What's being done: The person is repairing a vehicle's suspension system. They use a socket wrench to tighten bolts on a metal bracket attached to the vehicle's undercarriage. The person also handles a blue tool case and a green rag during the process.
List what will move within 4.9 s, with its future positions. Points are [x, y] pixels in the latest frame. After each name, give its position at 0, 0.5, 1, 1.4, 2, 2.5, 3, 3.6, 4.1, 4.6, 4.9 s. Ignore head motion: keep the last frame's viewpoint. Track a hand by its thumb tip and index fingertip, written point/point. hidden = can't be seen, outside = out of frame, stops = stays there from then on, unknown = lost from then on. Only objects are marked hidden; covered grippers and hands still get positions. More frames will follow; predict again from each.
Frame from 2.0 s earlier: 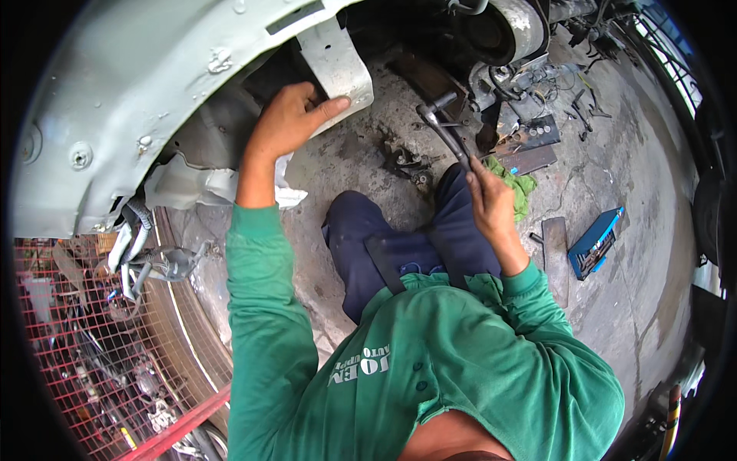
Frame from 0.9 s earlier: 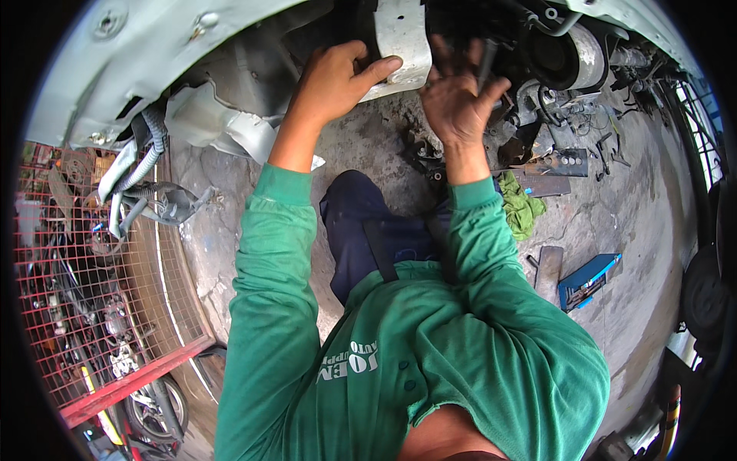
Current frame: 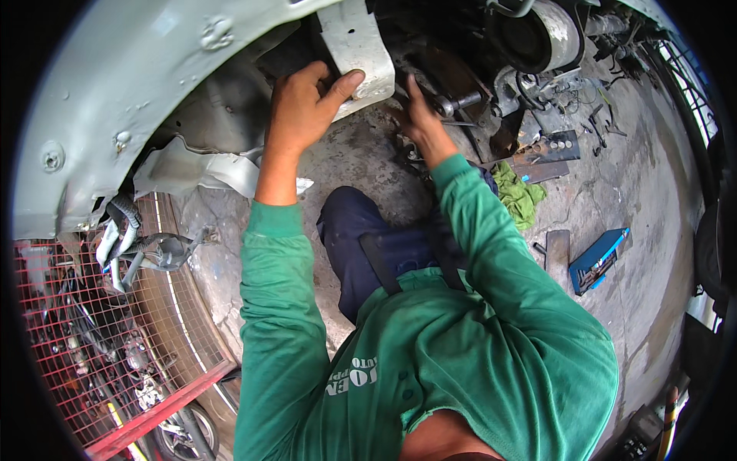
steel socket wrench handle: [410, 97] [437, 63] [464, 144] [429, 119] [485, 148] [438, 74] [457, 150] [426, 65] [443, 145] [439, 68] [467, 149]
left hand: [363, 78]/[327, 95] [355, 73]/[329, 86] [352, 74]/[326, 88] [360, 74]/[331, 90] [352, 75]/[325, 89] [366, 64]/[340, 79] [353, 75]/[325, 90] [333, 71]/[312, 91] [342, 75]/[317, 89] [332, 73]/[312, 89] [357, 75]/[329, 88]
right hand: [409, 74]/[394, 77] [459, 89]/[425, 42] [462, 178]/[493, 148] [413, 121]/[425, 113] [466, 145]/[494, 111] [419, 47]/[399, 43] [449, 179]/[478, 171] [437, 68]/[395, 39] [428, 172]/[459, 158] [427, 47]/[422, 27] [460, 168]/[475, 151]

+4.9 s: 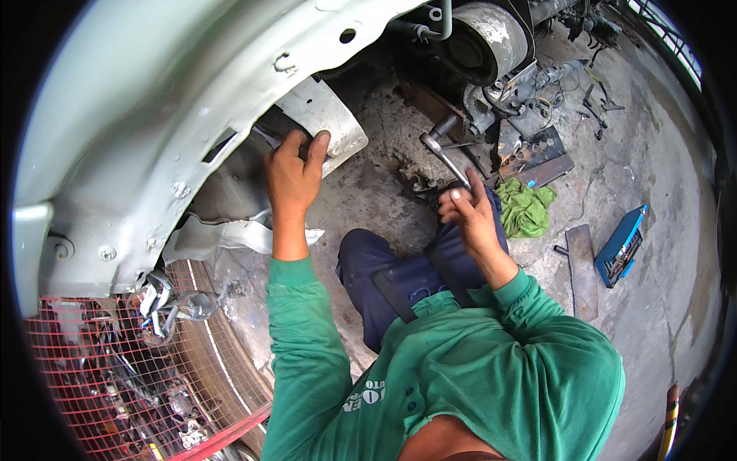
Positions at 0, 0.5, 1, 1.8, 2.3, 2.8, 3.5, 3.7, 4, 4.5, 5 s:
steel socket wrench handle: [456, 172] [407, 108] [446, 170] [412, 156] [409, 151] [383, 106] [412, 162] [390, 130] [439, 127] [420, 160] [419, 112]
black deep socket: [444, 126] [452, 120] [440, 124] [430, 126] [426, 126] [439, 127] [422, 130] [420, 129] [424, 127] [431, 124] [449, 124]
left hand: [328, 133]/[310, 148] [332, 129]/[313, 142] [321, 135]/[305, 147] [401, 130]/[422, 145] [413, 130]/[419, 133] [395, 88]/[385, 83] [421, 162]/[423, 154] [373, 107]/[383, 108] [453, 132]/[450, 123] [413, 152]/[421, 147] [441, 106]/[431, 96]
right hand: [451, 192]/[466, 171] [378, 79]/[357, 83] [449, 179]/[465, 159] [481, 253]/[481, 227] [550, 127]/[556, 112] [520, 96]/[534, 85] [530, 100]/[537, 94] [526, 97]/[533, 92] [531, 99]/[538, 97] stops

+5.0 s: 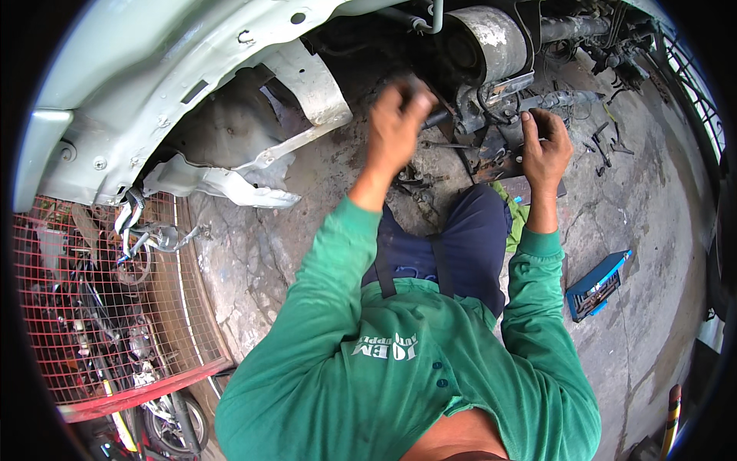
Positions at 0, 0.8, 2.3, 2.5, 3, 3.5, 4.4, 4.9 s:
steel socket wrench handle: [409, 101] [394, 92] [426, 163] [392, 146] [436, 164] [392, 119] [388, 109] [406, 132]
black deep socket: [435, 119] [433, 119] [433, 121] [419, 118] [429, 116] [427, 122] [425, 123] [430, 126]
left hand: [430, 99]/[424, 89] [397, 80]/[401, 83] [431, 192]/[440, 195] [376, 129]/[397, 137] [436, 185]/[444, 166] [389, 108]/[397, 113] [379, 72]/[374, 70] [395, 114]/[412, 119]
right hand: [527, 113]/[533, 115] [523, 114]/[530, 115] [519, 116]/[526, 116] [506, 109]/[513, 110] [515, 116]/[520, 117] [511, 116]/[519, 119] [504, 117]/[514, 121] [510, 118]/[519, 122]

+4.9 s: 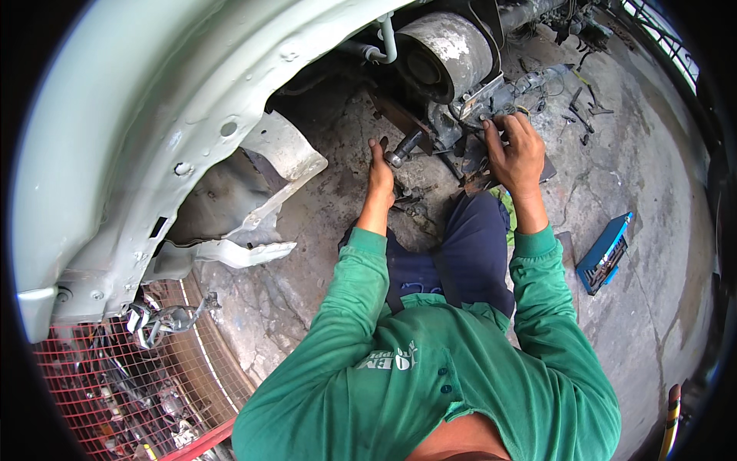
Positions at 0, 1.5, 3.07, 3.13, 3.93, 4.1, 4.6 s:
steel socket wrench handle: [386, 154] [405, 177] [373, 143] [372, 143] [366, 145] [378, 153] [380, 170]
black deep socket: [409, 143] [405, 138] hidden hidden hidden hidden [368, 122]
left hand: [371, 140]/[389, 139] [411, 141]/[407, 136] [360, 139]/[365, 134] [360, 145]/[366, 140] [348, 137]/[356, 137] [349, 119]/[362, 122] [366, 128]/[367, 130]
right hand: [488, 124]/[498, 126] [398, 186]/[408, 188] [376, 131]/[391, 134] [379, 128]/[393, 133] [374, 125]/[385, 130] [376, 164]/[388, 170] [458, 211]/[455, 175]

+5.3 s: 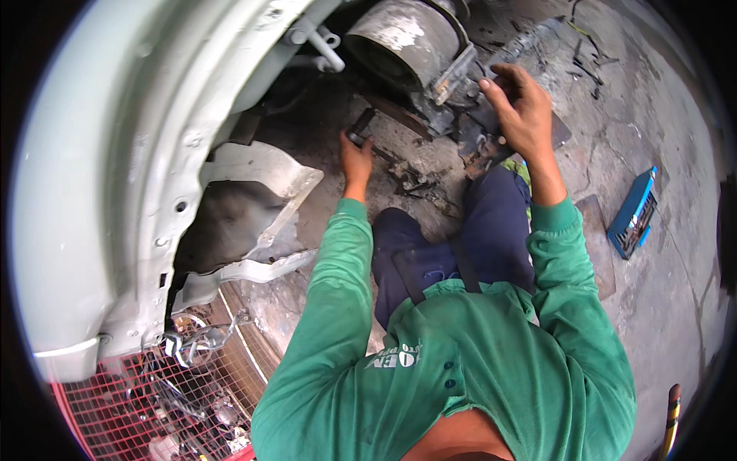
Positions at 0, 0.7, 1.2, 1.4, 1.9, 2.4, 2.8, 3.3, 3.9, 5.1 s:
steel socket wrench handle: [381, 156] [435, 259] [433, 251] [414, 263] [414, 262] [446, 246] [445, 248] [430, 253] [420, 241] [355, 157]
black deep socket: [364, 120] [473, 234] [553, 218] [559, 211] [570, 197] stops
black deep socket: [569, 223] [569, 223] [569, 223] [569, 223] [566, 216] [553, 215] [478, 218] [454, 229] [421, 205] [355, 120]
left hand: [372, 137]/[348, 127] [444, 224]/[457, 221] [438, 221]/[448, 209] [432, 238]/[431, 226] [430, 235]/[430, 227] [443, 205]/[457, 199] [444, 213]/[458, 201] [436, 226]/[447, 211] [404, 199]/[414, 187] [336, 123]/[349, 127]
right hand: [479, 81]/[493, 69] [458, 239]/[460, 215] [539, 215]/[545, 214] [551, 219]/[552, 225] [565, 223]/[571, 217] [552, 217]/[551, 206] [485, 211]/[478, 206] [469, 216]/[464, 212] [457, 213]/[455, 196] [471, 75]/[488, 51]

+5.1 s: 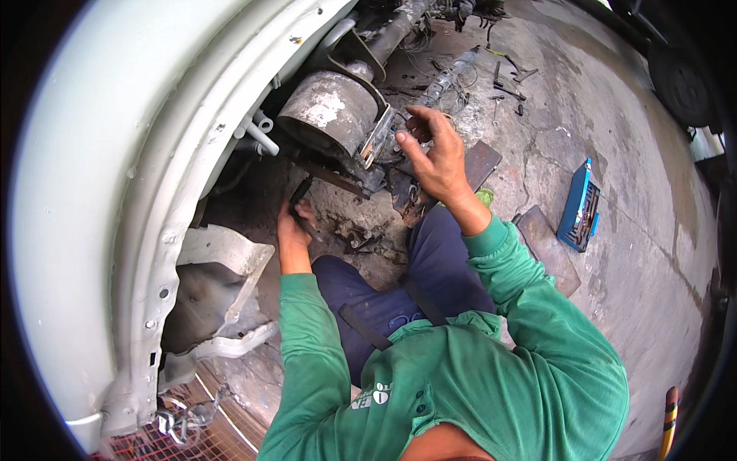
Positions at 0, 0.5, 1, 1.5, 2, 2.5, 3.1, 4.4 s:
steel socket wrench handle: [306, 226] [325, 228] [330, 220] [317, 222] [314, 216] [314, 217] [323, 220] [332, 221]
left hand: [285, 195]/[297, 198] [299, 199]/[309, 200] [318, 208]/[309, 197] [306, 207]/[317, 201] [319, 210]/[316, 202] [319, 212]/[318, 206] [327, 212]/[327, 206] [326, 207]/[333, 198]
right hand: [399, 135]/[412, 109] [395, 133]/[414, 106] [397, 138]/[415, 111] [398, 138]/[415, 111] [393, 136]/[408, 113] [392, 136]/[405, 116] [394, 136]/[409, 116] [432, 131]/[448, 127]

